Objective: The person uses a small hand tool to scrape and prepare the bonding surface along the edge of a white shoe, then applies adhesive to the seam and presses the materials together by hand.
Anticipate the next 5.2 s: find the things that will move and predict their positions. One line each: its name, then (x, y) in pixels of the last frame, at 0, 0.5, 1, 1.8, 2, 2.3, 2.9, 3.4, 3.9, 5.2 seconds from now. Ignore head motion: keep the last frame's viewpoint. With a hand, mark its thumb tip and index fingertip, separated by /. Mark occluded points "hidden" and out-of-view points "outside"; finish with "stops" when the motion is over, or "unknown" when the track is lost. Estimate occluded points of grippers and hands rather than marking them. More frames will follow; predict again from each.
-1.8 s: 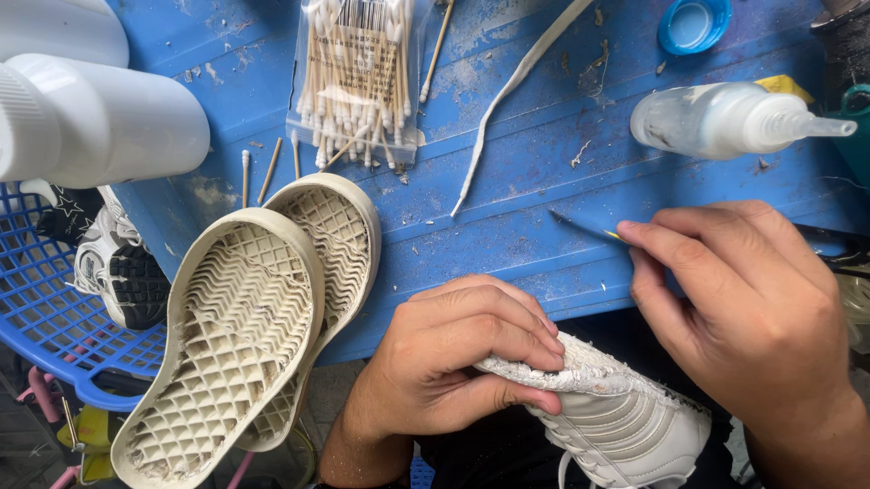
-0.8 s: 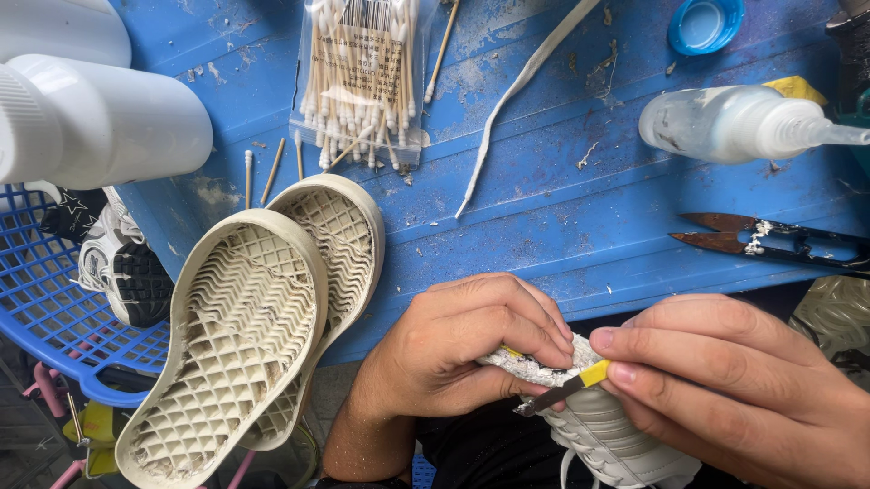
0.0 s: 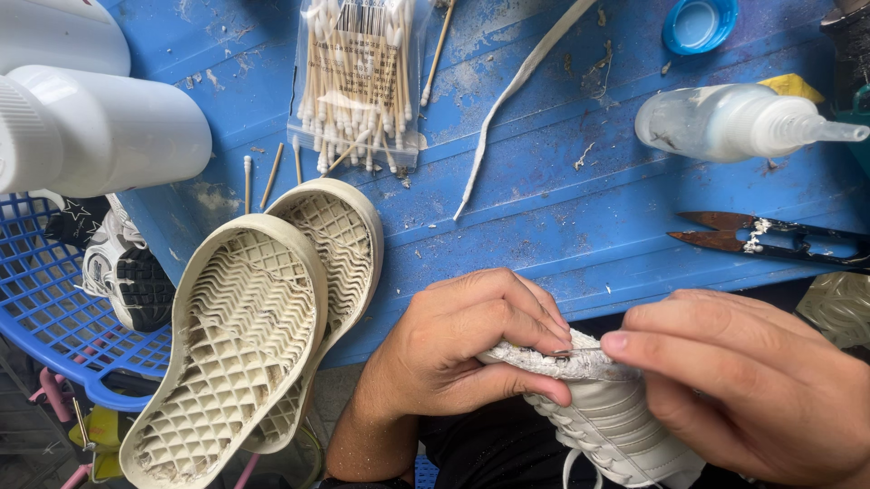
white sneaker without its sole: (598, 401) (592, 396) (578, 383) (568, 384) (568, 383) (568, 383) (574, 386) (571, 392) (568, 392) (564, 393)
narrow blade with yellow grip: (585, 353) (596, 357) (654, 365) (640, 360) (636, 358) hidden hidden hidden hidden hidden
left hand: (564, 403)/(552, 350) (570, 404)/(544, 340) (567, 397)/(545, 336) (570, 392)/(549, 333) (569, 393)/(548, 337) (568, 390)/(547, 335) (566, 396)/(550, 337) (566, 392)/(546, 342) (562, 387)/(549, 330) (559, 382)/(544, 335)
right hand: (639, 369)/(625, 328) (607, 375)/(613, 340) (587, 396)/(625, 381) (571, 383)/(565, 334) (575, 386)/(569, 340) (575, 379)/(567, 335) (591, 387)/(590, 335) (576, 380)/(571, 336) (569, 372)/(568, 332) (569, 374)/(561, 334)

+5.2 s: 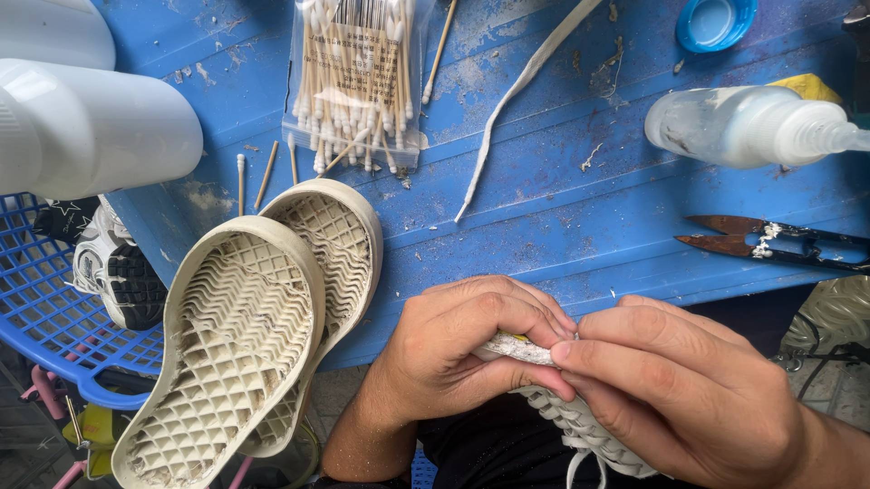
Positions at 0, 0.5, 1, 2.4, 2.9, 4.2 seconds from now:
white sneaker without its sole: (568, 405) (593, 413) (589, 438) (573, 442) (585, 411) (613, 386)
narrow blade with yellow grip: hidden hidden (629, 378) (598, 377) (618, 373) (642, 403)
left hand: (564, 392)/(548, 343) (549, 449)/(511, 393) (525, 449)/(531, 424) (540, 423)/(535, 405) (562, 464)/(535, 378) (561, 447)/(561, 382)
right hand: (574, 384)/(567, 343) (647, 343)/(634, 316) (628, 394)/(622, 362) (578, 412)/(582, 385) (641, 373)/(626, 354) (670, 429)/(655, 397)

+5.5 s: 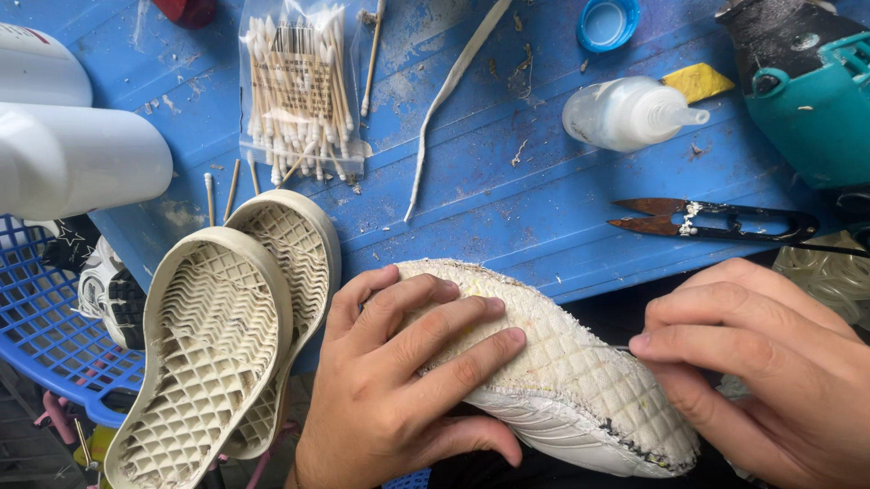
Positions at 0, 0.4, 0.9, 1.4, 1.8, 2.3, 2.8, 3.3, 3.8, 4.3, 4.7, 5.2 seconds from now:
white sneaker without its sole: (551, 369) (561, 361) (560, 349) (561, 342) (560, 338) (560, 333) (562, 331) (565, 332) (563, 334) (557, 333) stops
narrow blade with yellow grip: hidden hidden (602, 371) (587, 379) (575, 384) (575, 384) (578, 384) (591, 385) (647, 367) (629, 348) (624, 341) (624, 334)
left hand: (525, 453)/(512, 334) (562, 425)/(530, 337) (566, 413)/(541, 353) (560, 418)/(543, 349) (564, 413)/(542, 338) (566, 403)/(541, 336) (567, 404)/(539, 339) (564, 406)/(539, 341) (562, 405)/(541, 340) stops
right hand: (647, 369)/(646, 330) (641, 390)/(643, 338) (631, 391)/(622, 347) (611, 414)/(596, 365) (618, 421)/(590, 369) (620, 423)/(591, 367) (625, 416)/(597, 364) (631, 420)/(608, 373) (617, 405)/(600, 370) (606, 396)/(577, 350) (607, 387)/(575, 347) (608, 384)/(576, 342)

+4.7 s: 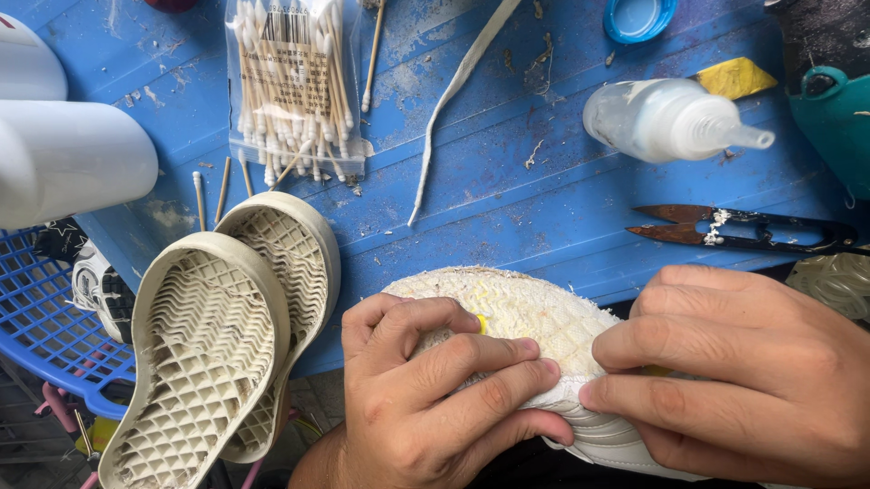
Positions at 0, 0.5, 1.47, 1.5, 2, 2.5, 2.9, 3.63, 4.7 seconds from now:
narrow blade with yellow grip: (646, 372) (646, 365) hidden hidden hidden hidden hidden (609, 346) (566, 401)
right hand: (624, 419)/(591, 381) (625, 416)/(592, 374) (607, 407)/(587, 374) (608, 408)/(587, 374) (608, 421)/(578, 375) (601, 409)/(582, 371) (598, 409)/(575, 372) (612, 428)/(557, 397) (605, 429)/(581, 388)

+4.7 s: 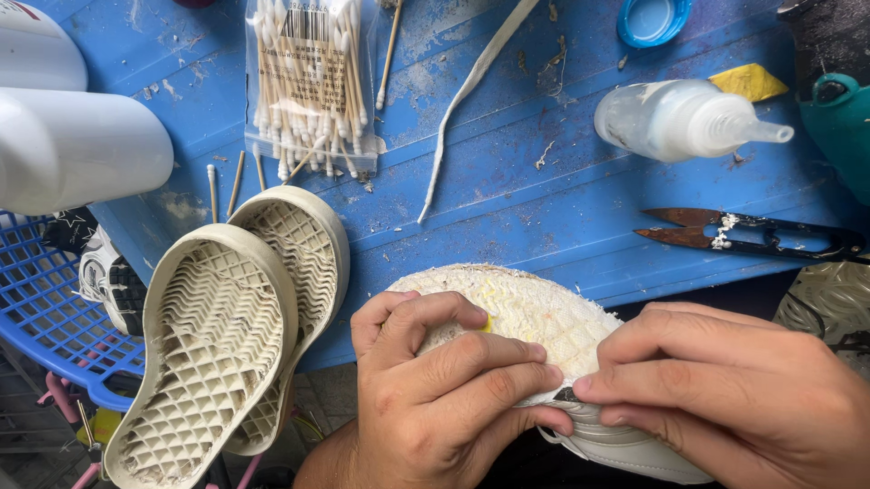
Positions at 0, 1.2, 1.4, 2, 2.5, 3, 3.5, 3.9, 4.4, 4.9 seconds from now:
white sneaker without its sole: (568, 360) (568, 358) (567, 358) (570, 356) (570, 355) (568, 355) (567, 353) (568, 351) (567, 351) (561, 343)
left hand: (569, 426)/(547, 372) (558, 411)/(554, 371) (561, 413)/(557, 373) (562, 410)/(554, 368) (562, 409)/(558, 369) (562, 411)/(558, 369) (567, 407)/(556, 364) (569, 404)/(557, 361) stops
right hand: (611, 423)/(588, 381) (622, 411)/(584, 375) (628, 406)/(587, 377) (607, 416)/(579, 374) (618, 413)/(588, 376) (611, 413)/(576, 376) (612, 411)/(584, 383) (614, 410)/(590, 382) (615, 408)/(596, 380) (583, 404)/(583, 374)

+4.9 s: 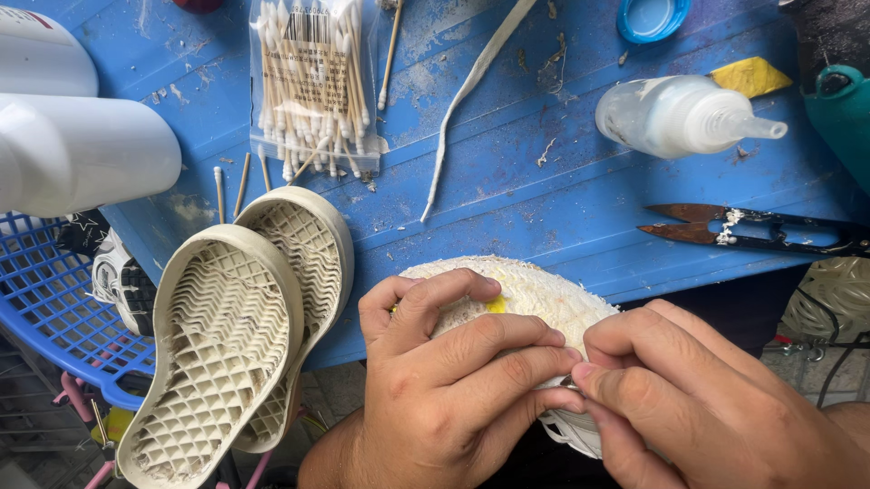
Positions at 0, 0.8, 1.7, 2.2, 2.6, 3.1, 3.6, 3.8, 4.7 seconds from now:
white sneaker without its sole: (564, 340) (577, 354) (569, 359) (595, 379) (596, 376) (600, 377) (596, 374) (596, 373) (594, 357)
narrow blade with yellow grip: (568, 382) (606, 366) (619, 395) (710, 280) (653, 209) (697, 212) (697, 212) (697, 212) (661, 324)
left hand: (572, 395)/(564, 354) (575, 415)/(569, 354) (574, 417)/(564, 355) (571, 400)/(611, 383) (550, 411)/(581, 392) (575, 400)/(575, 368) (575, 401)/(574, 367) (554, 400)/(591, 364) (614, 392)/(600, 346)
right hand: (587, 402)/(586, 372) (626, 395)/(623, 356) (597, 420)/(603, 386) (668, 283)/(693, 266) (682, 244)/(678, 188) (669, 363)/(670, 323) (676, 434)/(643, 393) (674, 327)/(679, 292) (690, 324)/(691, 288)

